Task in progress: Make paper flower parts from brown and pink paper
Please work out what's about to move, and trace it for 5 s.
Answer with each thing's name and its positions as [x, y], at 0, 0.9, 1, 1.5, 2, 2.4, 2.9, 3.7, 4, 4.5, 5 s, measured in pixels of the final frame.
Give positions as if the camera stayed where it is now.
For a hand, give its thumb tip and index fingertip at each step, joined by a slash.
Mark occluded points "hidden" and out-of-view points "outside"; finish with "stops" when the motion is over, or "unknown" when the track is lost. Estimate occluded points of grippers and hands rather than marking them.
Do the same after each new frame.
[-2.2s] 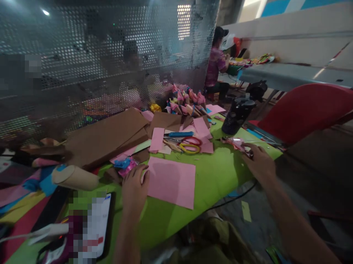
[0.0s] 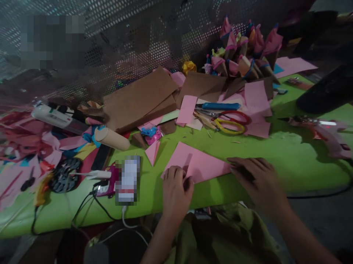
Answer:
pink paper sheet: [197, 164] [200, 160] [200, 161] [199, 160] [202, 160] [198, 161] [192, 163] [191, 168] stops
left hand: [186, 176]/[186, 178] [184, 174]/[185, 178] [184, 174]/[185, 178] [183, 174]/[185, 177] [184, 173]/[184, 177] [184, 176]/[185, 169] [196, 184]/[205, 172] [219, 202]/[212, 185] [216, 203]/[212, 177] [197, 208]/[195, 181] [192, 211]/[188, 184]
right hand: [232, 168]/[227, 162] [232, 167]/[226, 161] [232, 167]/[226, 161] [232, 166]/[226, 159] [237, 166]/[229, 164] [240, 170]/[225, 168] [240, 170]/[227, 169] [223, 205]/[209, 185] [238, 191]/[224, 175] [239, 189]/[225, 174] [238, 189]/[226, 176]

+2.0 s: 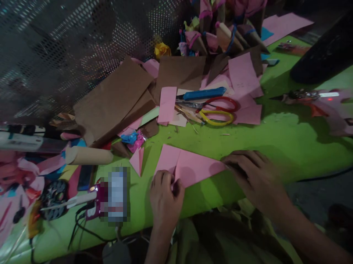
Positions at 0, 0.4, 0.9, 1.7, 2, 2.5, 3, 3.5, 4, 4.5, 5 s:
pink paper sheet: [189, 166] [187, 166] [184, 165] [187, 167] [184, 167] [184, 168] [183, 170] [192, 170] [191, 191] [207, 180] [199, 183]
left hand: [174, 180]/[175, 184] [175, 182]/[175, 175] [189, 188]/[196, 174] [214, 206]/[206, 187] [211, 207]/[204, 180] [193, 215]/[187, 186] [187, 219]/[180, 191] [213, 223]/[202, 189] [186, 205]/[188, 188] [193, 191]/[198, 176] [173, 177]/[190, 168]
right hand: [229, 165]/[221, 162] [233, 167]/[217, 166] [233, 167]/[220, 167] [219, 208]/[200, 192] [233, 191]/[214, 179] [233, 188]/[216, 176] [233, 188]/[218, 178] [228, 209]/[212, 210] [211, 185]/[195, 176] [226, 206]/[212, 191] [230, 201]/[213, 183]

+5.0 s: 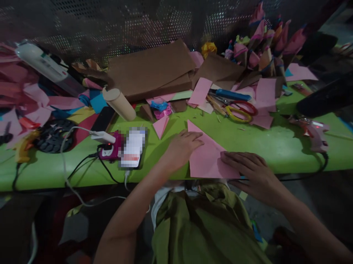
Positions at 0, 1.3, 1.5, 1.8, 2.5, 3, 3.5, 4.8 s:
pink paper sheet: [208, 157] [207, 149] [206, 149] [206, 147] [204, 146] [204, 144] [204, 146] [205, 149]
left hand: [189, 145]/[203, 145] [196, 165]/[194, 164] [195, 158]/[194, 161] [192, 156]/[191, 159] [216, 174]/[221, 158] [219, 181]/[219, 158] [207, 179]/[211, 159] [206, 169]/[212, 163]
right hand: [228, 176]/[221, 158] [230, 156]/[230, 158] [228, 153]/[233, 160] [227, 152]/[239, 161] [226, 151]/[229, 155] [233, 167]/[224, 154] [232, 171]/[222, 159] [235, 96]/[232, 90]

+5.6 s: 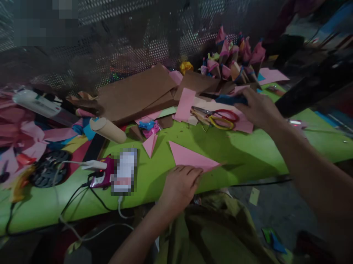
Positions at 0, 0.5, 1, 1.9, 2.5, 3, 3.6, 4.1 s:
blue utility knife: [231, 100] [255, 152] [252, 163] [254, 168] [256, 170] [253, 174] [253, 180] [245, 180]
left hand: [197, 177]/[203, 171] [193, 168]/[199, 163] [192, 163]/[195, 162] [191, 164]/[202, 159] [212, 185]/[216, 164] [212, 187]/[217, 164] [217, 189]/[217, 164] [202, 172]/[209, 160]
right hand: [233, 106]/[232, 100] [254, 158]/[246, 144] [254, 164]/[241, 156] [260, 167]/[242, 160] [262, 172]/[243, 162] [259, 177]/[242, 166] [253, 184]/[239, 171] [248, 184]/[236, 171]

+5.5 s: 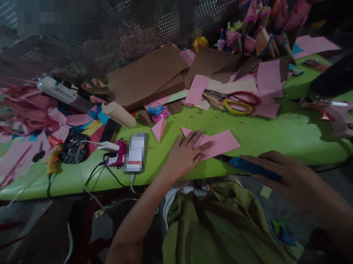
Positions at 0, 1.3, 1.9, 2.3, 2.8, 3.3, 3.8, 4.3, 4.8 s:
pink paper sheet: [203, 142] [204, 144] [199, 130] [196, 109] [192, 110] [189, 112] [194, 103] [202, 102] [205, 136]
blue utility knife: [252, 168] [248, 167] [229, 89] [236, 92] [245, 96] stops
left hand: [205, 155]/[212, 141] [200, 150]/[208, 137] [198, 126]/[195, 126] [194, 114]/[191, 115] [190, 115]/[184, 119] [186, 109]/[180, 116] [193, 115]/[183, 102] [188, 117]/[190, 111] [191, 147]/[179, 128]
right hand: [254, 173]/[241, 159] [248, 170]/[234, 156] [233, 95]/[232, 87] [199, 92]/[200, 95] [194, 105]/[205, 109] [219, 79]/[221, 78] [198, 98]/[209, 106] unknown

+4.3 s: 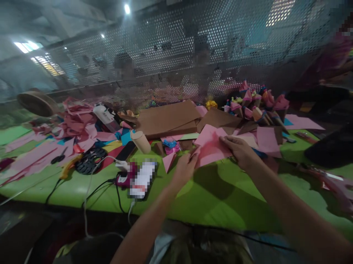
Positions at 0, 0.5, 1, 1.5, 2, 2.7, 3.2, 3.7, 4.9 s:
pink paper sheet: [212, 146] [212, 177] [214, 189] [207, 185] [208, 181] stops
left hand: [199, 156]/[201, 151] [198, 184]/[189, 163] [199, 201]/[208, 196] [202, 221]/[206, 196] [192, 189]/[189, 172] [194, 192]/[191, 180] [195, 192]/[191, 183] [197, 192]/[192, 188] [194, 190]/[191, 187]

